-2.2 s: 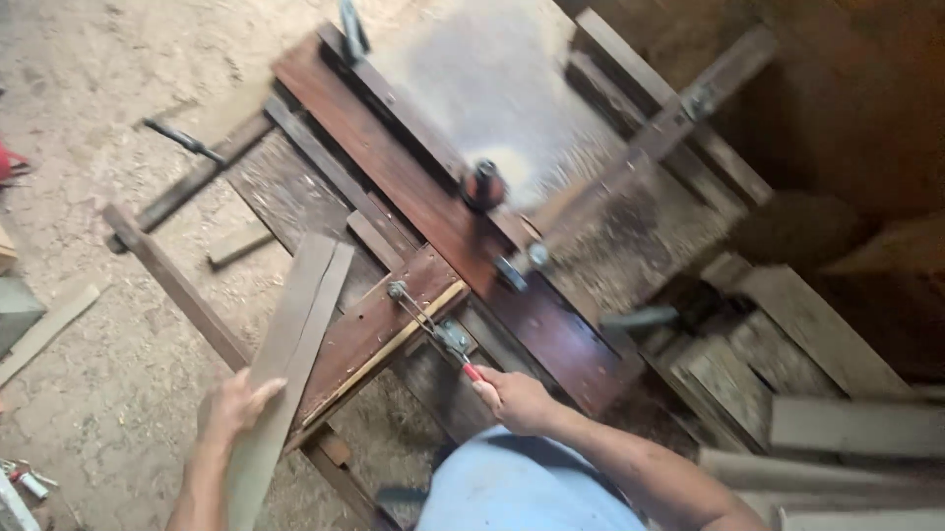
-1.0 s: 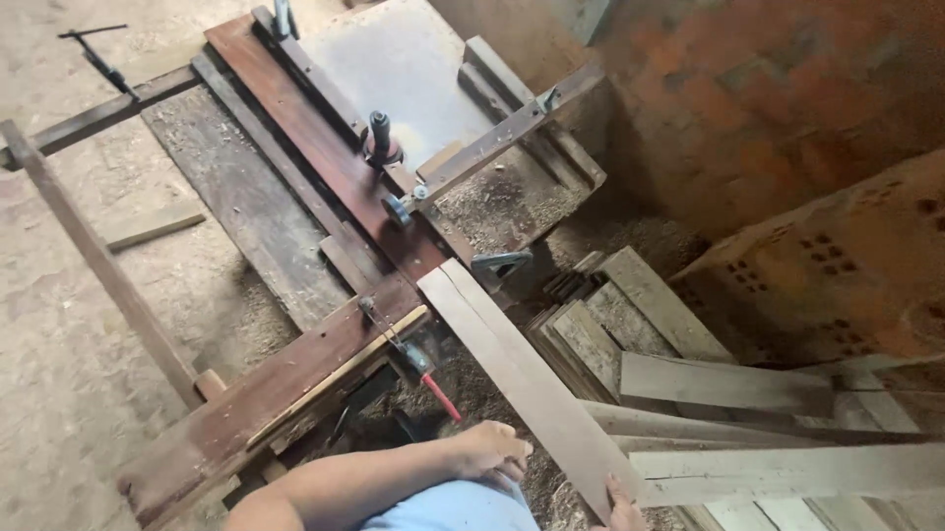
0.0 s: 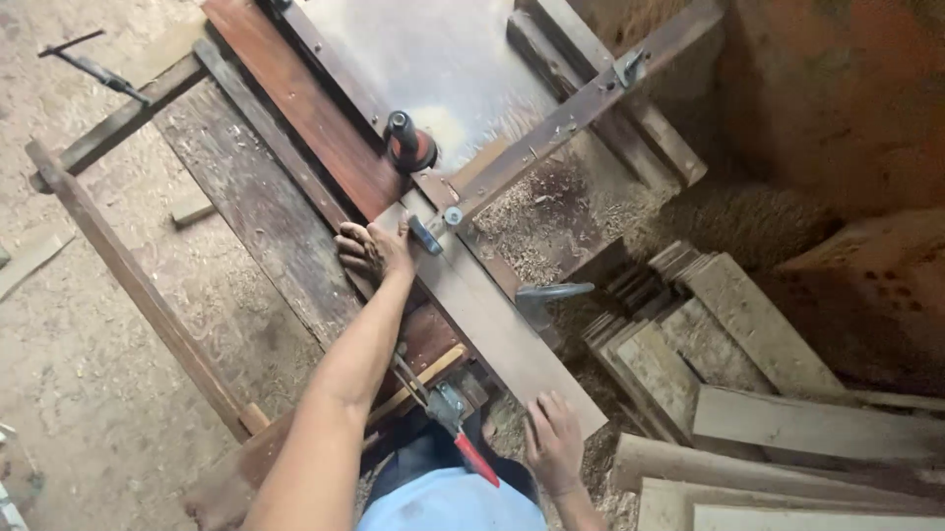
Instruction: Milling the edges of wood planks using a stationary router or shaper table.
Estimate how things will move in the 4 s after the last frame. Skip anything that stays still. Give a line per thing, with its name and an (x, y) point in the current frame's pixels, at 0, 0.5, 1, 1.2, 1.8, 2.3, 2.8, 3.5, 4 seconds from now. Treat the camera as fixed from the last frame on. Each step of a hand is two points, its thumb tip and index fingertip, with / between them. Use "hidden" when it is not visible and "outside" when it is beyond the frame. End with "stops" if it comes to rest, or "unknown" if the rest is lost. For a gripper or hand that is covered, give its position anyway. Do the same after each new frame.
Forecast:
cracked pale wood plank: (490, 322) (460, 299) (400, 215) (380, 183) (348, 120) (350, 129) (290, 72) (254, 28) (260, 30)
left hand: (407, 220)/(366, 232) (380, 202)/(327, 217) (329, 119)/(284, 131) (318, 89)/(276, 98) (288, 32)/(244, 36) (343, 109)/(304, 104) (308, 65)/(282, 73) (274, 29)/(251, 34) (265, 9)/(249, 17)
right hand: (529, 422)/(544, 399) (506, 392)/(507, 375) (432, 327)/(442, 295) (402, 295)/(416, 259) (366, 234)/(376, 197) (359, 232)/(368, 197) (303, 212)/(302, 174) (271, 183)/(271, 135) (263, 161)/(264, 111)

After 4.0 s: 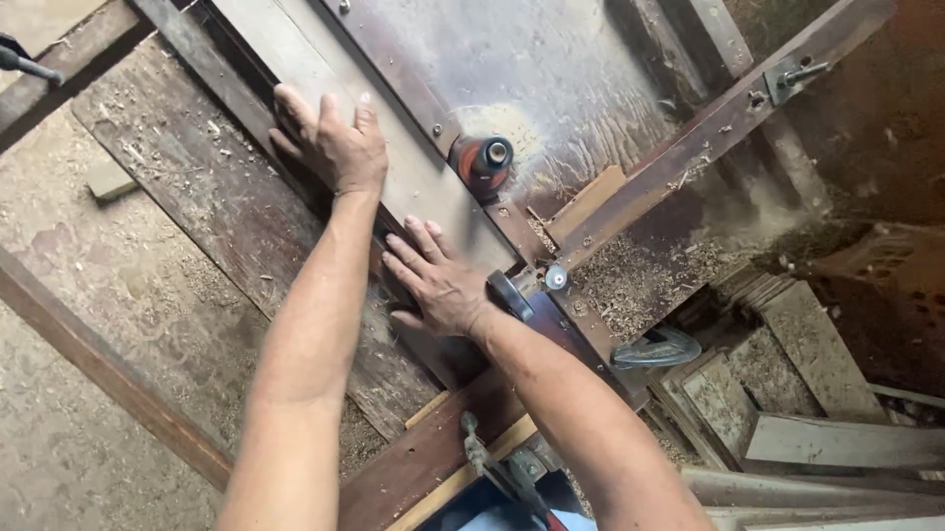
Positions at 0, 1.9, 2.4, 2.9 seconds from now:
cracked pale wood plank: (369, 133) hidden hidden outside
right hand: (397, 319)/(390, 252) outside outside outside

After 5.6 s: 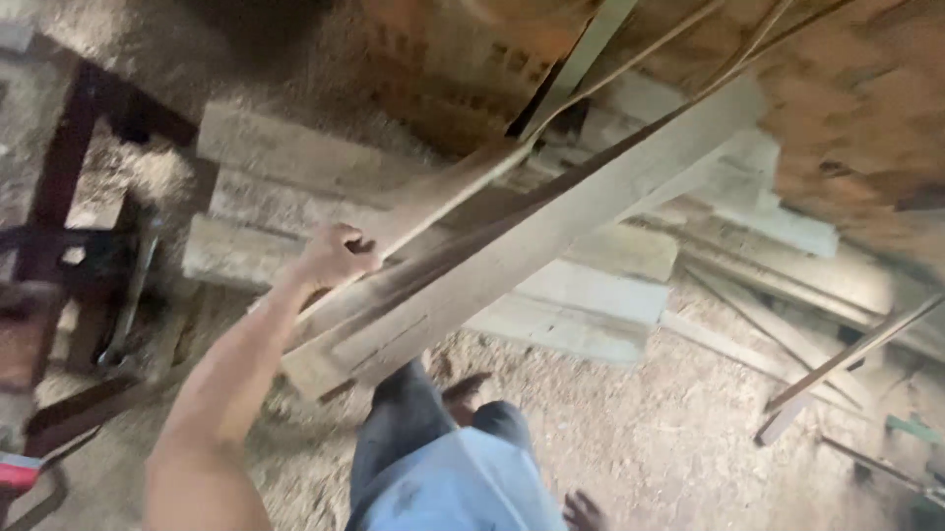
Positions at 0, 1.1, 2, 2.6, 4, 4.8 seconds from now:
wood plank with dark knot: (406, 221) (311, 515) outside outside outside outside
red-brown wooden sliding sled: (37, 310) (37, 310) outside outside outside outside
red-handled toggle clamp: (15, 472) (15, 472) outside outside outside outside
left hand: (368, 267)/(348, 247) outside outside outside outside outside
right hand: (585, 504)/(582, 492) (390, 474)/(374, 446) (23, 455)/(36, 423) outside outside outside

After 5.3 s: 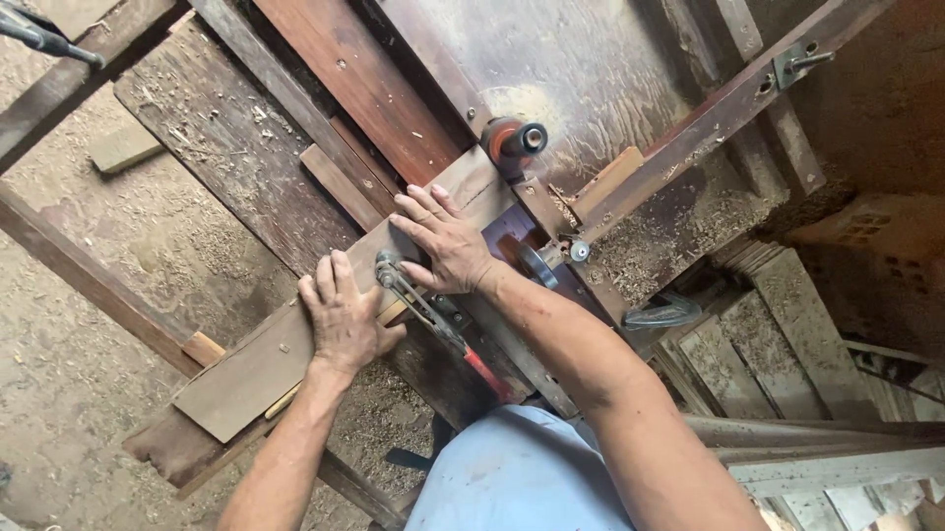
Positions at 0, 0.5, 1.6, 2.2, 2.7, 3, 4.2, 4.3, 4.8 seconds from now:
wood plank with dark knot: (349, 294) (344, 284) (337, 287) (344, 295) (367, 504) outside (717, 479) (690, 437) (642, 393)
red-brown wooden sliding sled: (303, 372) (290, 362) (295, 349) (325, 331) (396, 454) (435, 480) (438, 420) stops
red-handled toggle clamp: (442, 327) (442, 327) (438, 302) (466, 299) (520, 459) (563, 489) (552, 429) stops
left hand: (404, 329)/(378, 294) (394, 323)/(375, 272) (405, 302)/(370, 255) (368, 284)/(340, 275) (363, 529)/(326, 511) outside outside outside (551, 289)/(502, 292)
right hand: (403, 266)/(393, 213) (394, 261)/(389, 212) (450, 330)/(453, 293) (502, 352)/(498, 366) outside outside outside outside/(755, 514) (719, 477)/(698, 464)

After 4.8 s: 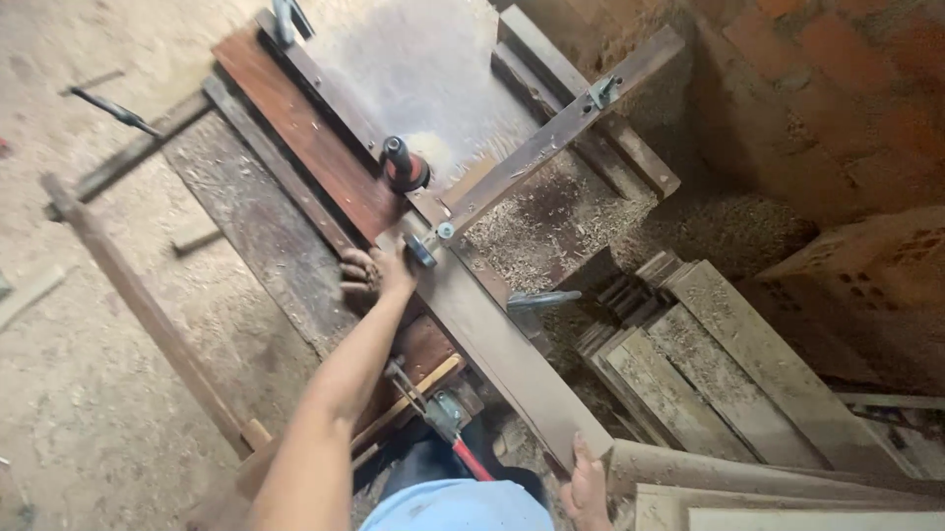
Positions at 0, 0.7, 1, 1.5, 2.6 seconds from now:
wood plank with dark knot: (495, 342) (466, 304) (450, 261) (427, 218) (422, 208)
left hand: (403, 240)/(370, 249) (385, 199)/(350, 216) (374, 171)/(337, 188) (365, 128)/(332, 146) (418, 193)/(389, 195)
right hand: (581, 436)/(567, 430) (513, 394)/(524, 364) (497, 360)/(508, 334) (473, 314)/(483, 289) (447, 296)/(453, 271)

